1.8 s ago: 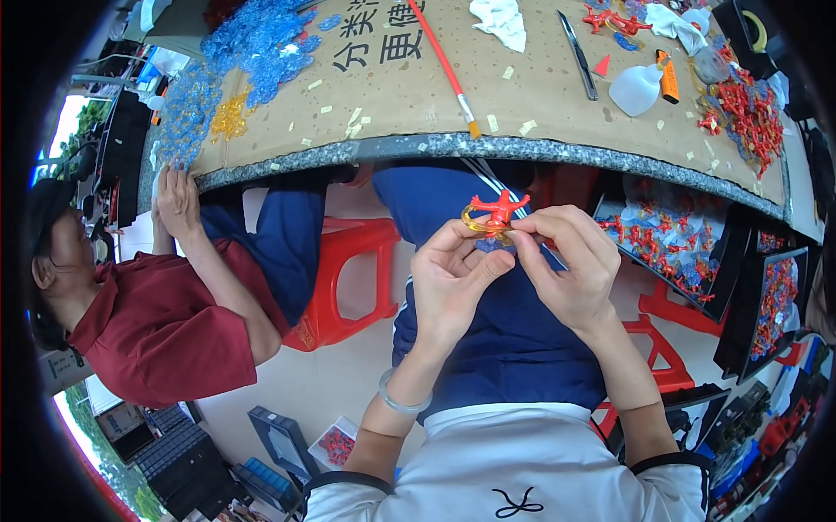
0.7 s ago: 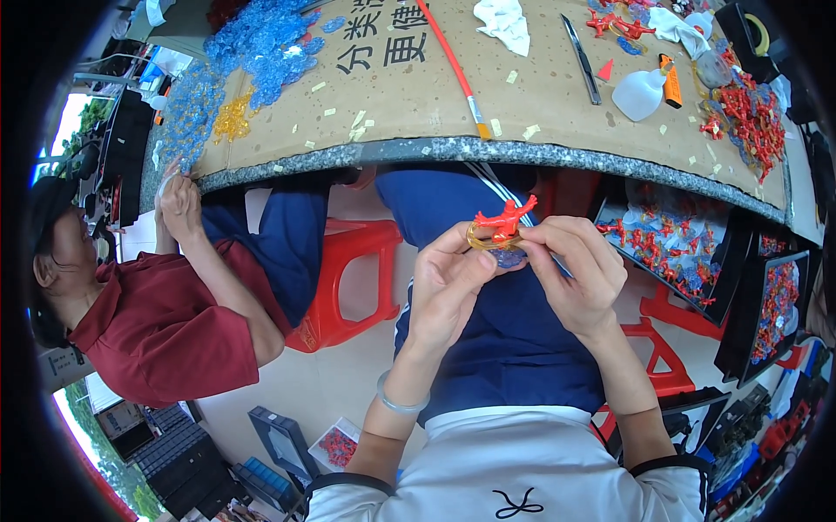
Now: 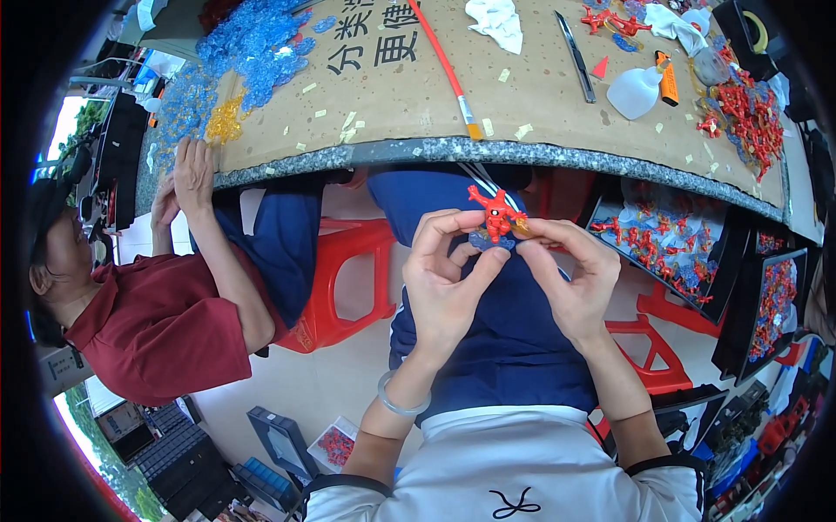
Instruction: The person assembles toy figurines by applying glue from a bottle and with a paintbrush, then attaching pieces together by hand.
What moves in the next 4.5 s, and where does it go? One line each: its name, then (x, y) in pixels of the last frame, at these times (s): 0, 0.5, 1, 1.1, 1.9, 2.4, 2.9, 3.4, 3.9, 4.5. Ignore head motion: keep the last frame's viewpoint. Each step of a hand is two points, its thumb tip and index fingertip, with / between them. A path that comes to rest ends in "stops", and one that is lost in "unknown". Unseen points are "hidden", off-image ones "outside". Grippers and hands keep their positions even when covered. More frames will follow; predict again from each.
red figurine with gold rings and blue base: (498, 219) (494, 223) (500, 229) (503, 229) (496, 231) (492, 228) (496, 231) (510, 235) (509, 249) (521, 245)
left hand: (502, 253)/(478, 210) (504, 259)/(448, 233) (519, 264)/(462, 243) (517, 266)/(461, 241) (510, 263)/(448, 231) (499, 261)/(441, 235) (506, 264)/(452, 231) (477, 240)/(464, 213) (480, 242)/(474, 239) (497, 239)/(499, 232)
right hand: (526, 245)/(528, 220) (519, 239)/(522, 221) (515, 240)/(514, 227) (515, 241)/(514, 228) (510, 245)/(514, 232) (526, 245)/(517, 218) (509, 231)/(502, 212) (513, 246)/(512, 222) (514, 259)/(511, 237) (524, 256)/(519, 232)

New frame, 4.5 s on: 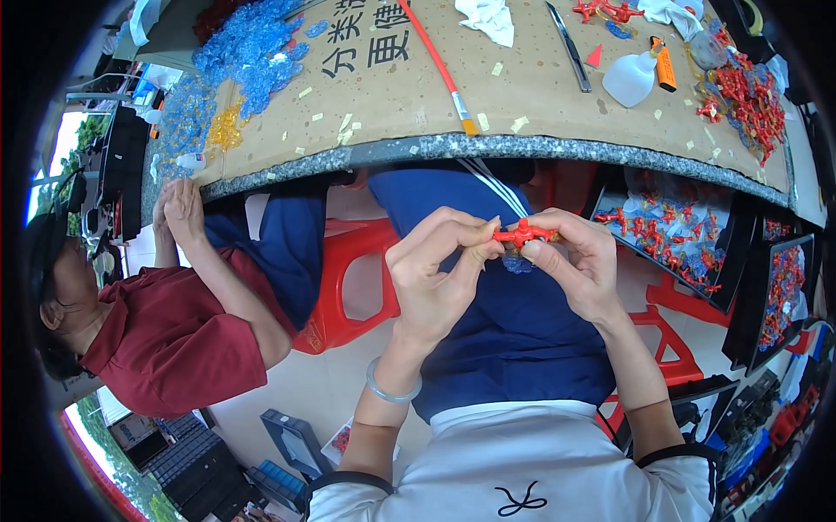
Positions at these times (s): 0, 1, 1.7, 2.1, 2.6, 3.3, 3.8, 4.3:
red figurine with gold rings and blue base: (521, 240) (536, 251) (539, 258) (539, 260) (541, 243) (529, 234) (523, 253) (525, 241)
left hand: (496, 235)/(498, 227) (514, 236)/(511, 224) (515, 243)/(513, 236) (515, 244)/(517, 239) (511, 235)/(508, 231) (488, 221)/(496, 210) (494, 233)/(493, 225) (492, 218)/(476, 168)
right hand: (525, 250)/(519, 227) (523, 255)/(538, 225) (525, 261)/(539, 233) (526, 262)/(540, 236) (531, 254)/(540, 224) (536, 231)/(521, 223) (535, 232)/(507, 251) (542, 228)/(511, 238)

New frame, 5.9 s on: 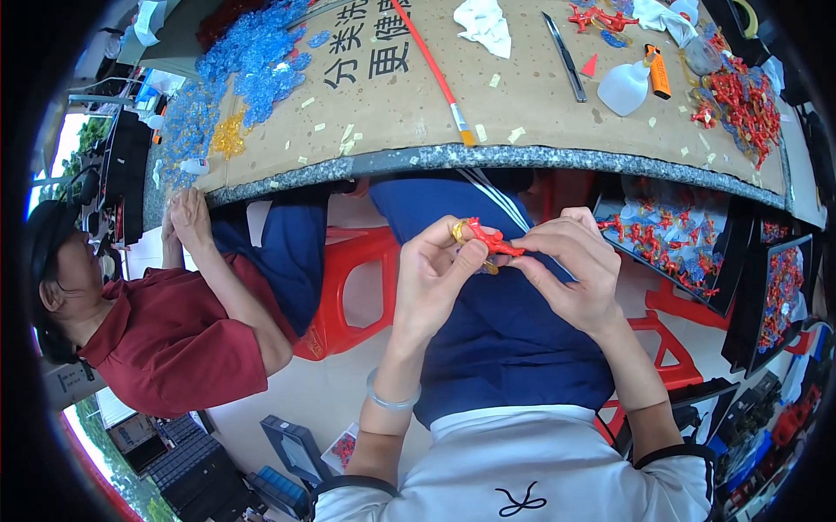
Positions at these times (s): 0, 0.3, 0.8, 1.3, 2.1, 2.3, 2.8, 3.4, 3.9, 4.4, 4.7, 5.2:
red figurine with gold rings and blue base: (487, 244) (491, 251) (528, 247) hidden hidden hidden hidden hidden hidden hidden hidden hidden
red figurine with gold rings and blue base: hidden hidden hidden hidden hidden hidden hidden (625, 268) (530, 295) (459, 172) (445, 189) (457, 189)
left hand: (488, 243)/(492, 238) (492, 247)/(496, 247) (526, 255)/(518, 224) (549, 262)/(552, 235) (518, 278)/(528, 256) (518, 281)/(527, 259) (541, 291)/(553, 271) (579, 269)/(595, 244) (530, 310)/(554, 248) (470, 183)/(459, 165) (458, 200)/(447, 192) (470, 200)/(468, 181)
right hand: (520, 257)/(527, 245) (521, 263)/(528, 251) (559, 268)/(568, 257) (784, 337)/(783, 337) (660, 233)/(659, 227) (676, 229)/(678, 226) (644, 203)/(650, 197) (626, 277)/(630, 263) (543, 306)/(527, 300) (511, 170)/(499, 141) (481, 183)/(475, 165) (489, 183)/(485, 165)

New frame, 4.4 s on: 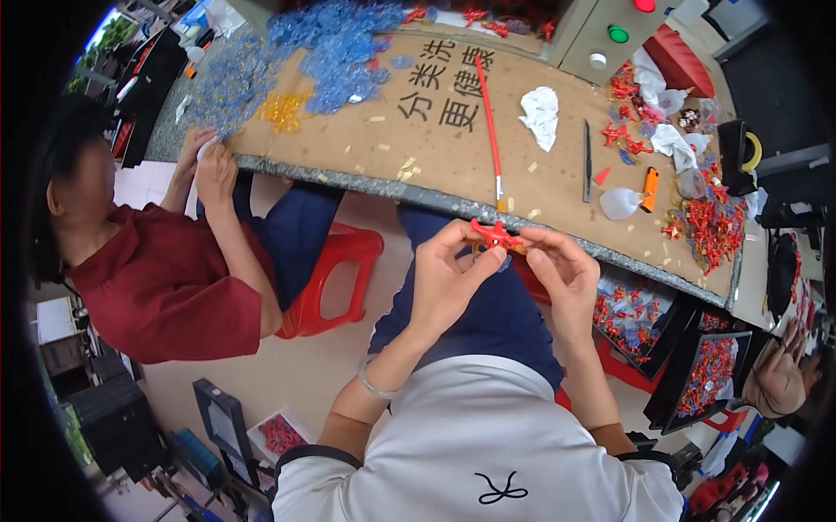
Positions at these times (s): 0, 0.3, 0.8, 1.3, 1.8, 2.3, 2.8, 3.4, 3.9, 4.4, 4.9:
red figurine with gold rings and blue base: (496, 243) (482, 249) (490, 252) (501, 254) (500, 258) (467, 248) (480, 238) (475, 233) (468, 226) (468, 228) (475, 236)
red-handled paintbrush: (491, 130) (491, 130) (491, 130) (491, 130) (491, 130) (493, 136) (591, 261) (618, 282) (623, 274) (609, 269) (610, 266)
left hand: (502, 252)/(499, 238) (488, 259)/(482, 251) (496, 262)/(498, 248) (470, 233)/(499, 240) (468, 235)/(499, 245) (443, 245)/(473, 223) (461, 244)/(485, 222) (469, 249)/(475, 210) (471, 255)/(465, 207) (446, 232)/(471, 205) (435, 227)/(480, 222)
right hand: (530, 253)/(527, 230) (508, 253)/(506, 240) (513, 256)/(514, 243) (523, 245)/(522, 235) (524, 243)/(517, 235) (500, 160)/(513, 146) (516, 257)/(526, 245) (522, 269)/(533, 259) (519, 263)/(528, 253) (516, 263)/(523, 252) (523, 238)/(527, 221)

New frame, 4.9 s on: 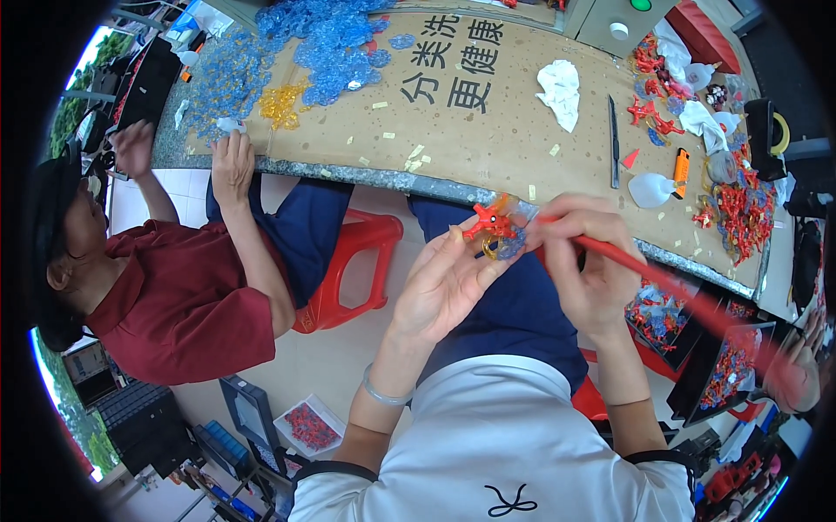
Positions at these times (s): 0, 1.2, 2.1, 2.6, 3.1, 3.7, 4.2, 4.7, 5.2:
red figurine with gold rings and blue base: (495, 227) (493, 235) (489, 224) (517, 228) (512, 251) (517, 257) (502, 232) (514, 235) (524, 245)
red-handled paintbrush: (653, 274) (509, 112) (793, 190) (758, 237) (657, 166) (663, 139) (552, 120) (521, 126) (521, 126)
left hand: (449, 219)/(501, 210) (447, 217)/(508, 215) (488, 233)/(507, 207) (473, 211)/(518, 201) (472, 214)/(520, 244) (476, 213)/(527, 252) (478, 224)/(513, 219) (478, 221)/(523, 230) (486, 227)/(540, 239)
right hand: (550, 232)/(556, 215) (511, 131)/(535, 104) (763, 177)/(766, 175) (743, 227)/(742, 212) (552, 214)/(557, 202) (562, 184)/(563, 173) (567, 139)/(569, 133) (531, 228)/(508, 212) (531, 237)/(517, 227)

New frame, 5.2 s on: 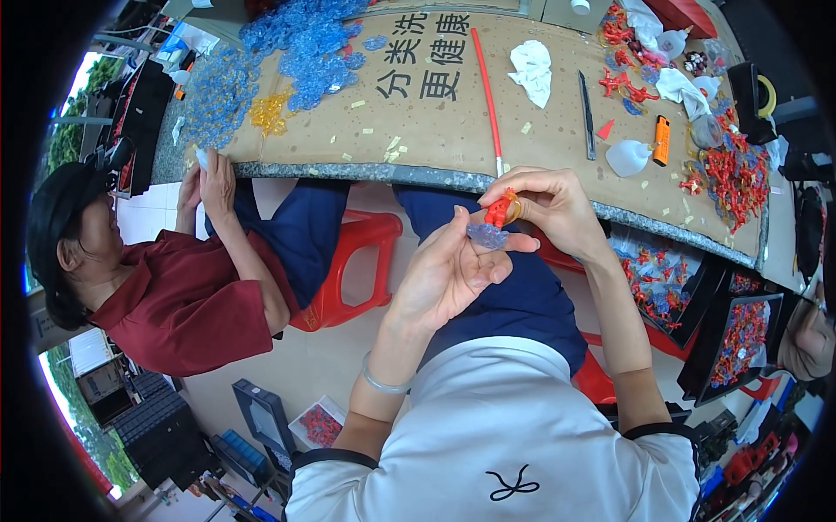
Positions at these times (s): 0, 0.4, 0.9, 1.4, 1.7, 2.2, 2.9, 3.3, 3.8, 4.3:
red figurine with gold rings and blue base: hidden hidden hidden hidden hidden hidden (522, 288) (416, 230) (422, 225) (436, 219)
red-handled paintbrush: (491, 108) (491, 108) (491, 108) (491, 108) (491, 108) (491, 108) (491, 108) (491, 108) (507, 110) (551, 146)
left hand: (455, 204)/(510, 211) (461, 206)/(504, 194) (446, 205)/(478, 181) (392, 215)/(417, 195) (403, 199)/(424, 185) (454, 200)/(471, 184) (518, 255)/(538, 244) (406, 239)/(413, 196) (435, 243)/(418, 191) (450, 242)/(434, 190)
right hand: (502, 211)/(487, 201) (517, 207)/(491, 203) (505, 203)/(490, 198) (484, 8)/outside (530, 287)/(514, 278) (644, 252)/(653, 253) (534, 291)/(519, 257) (493, 140)/(485, 115) (505, 134)/(526, 108) (478, 188)/(477, 168)

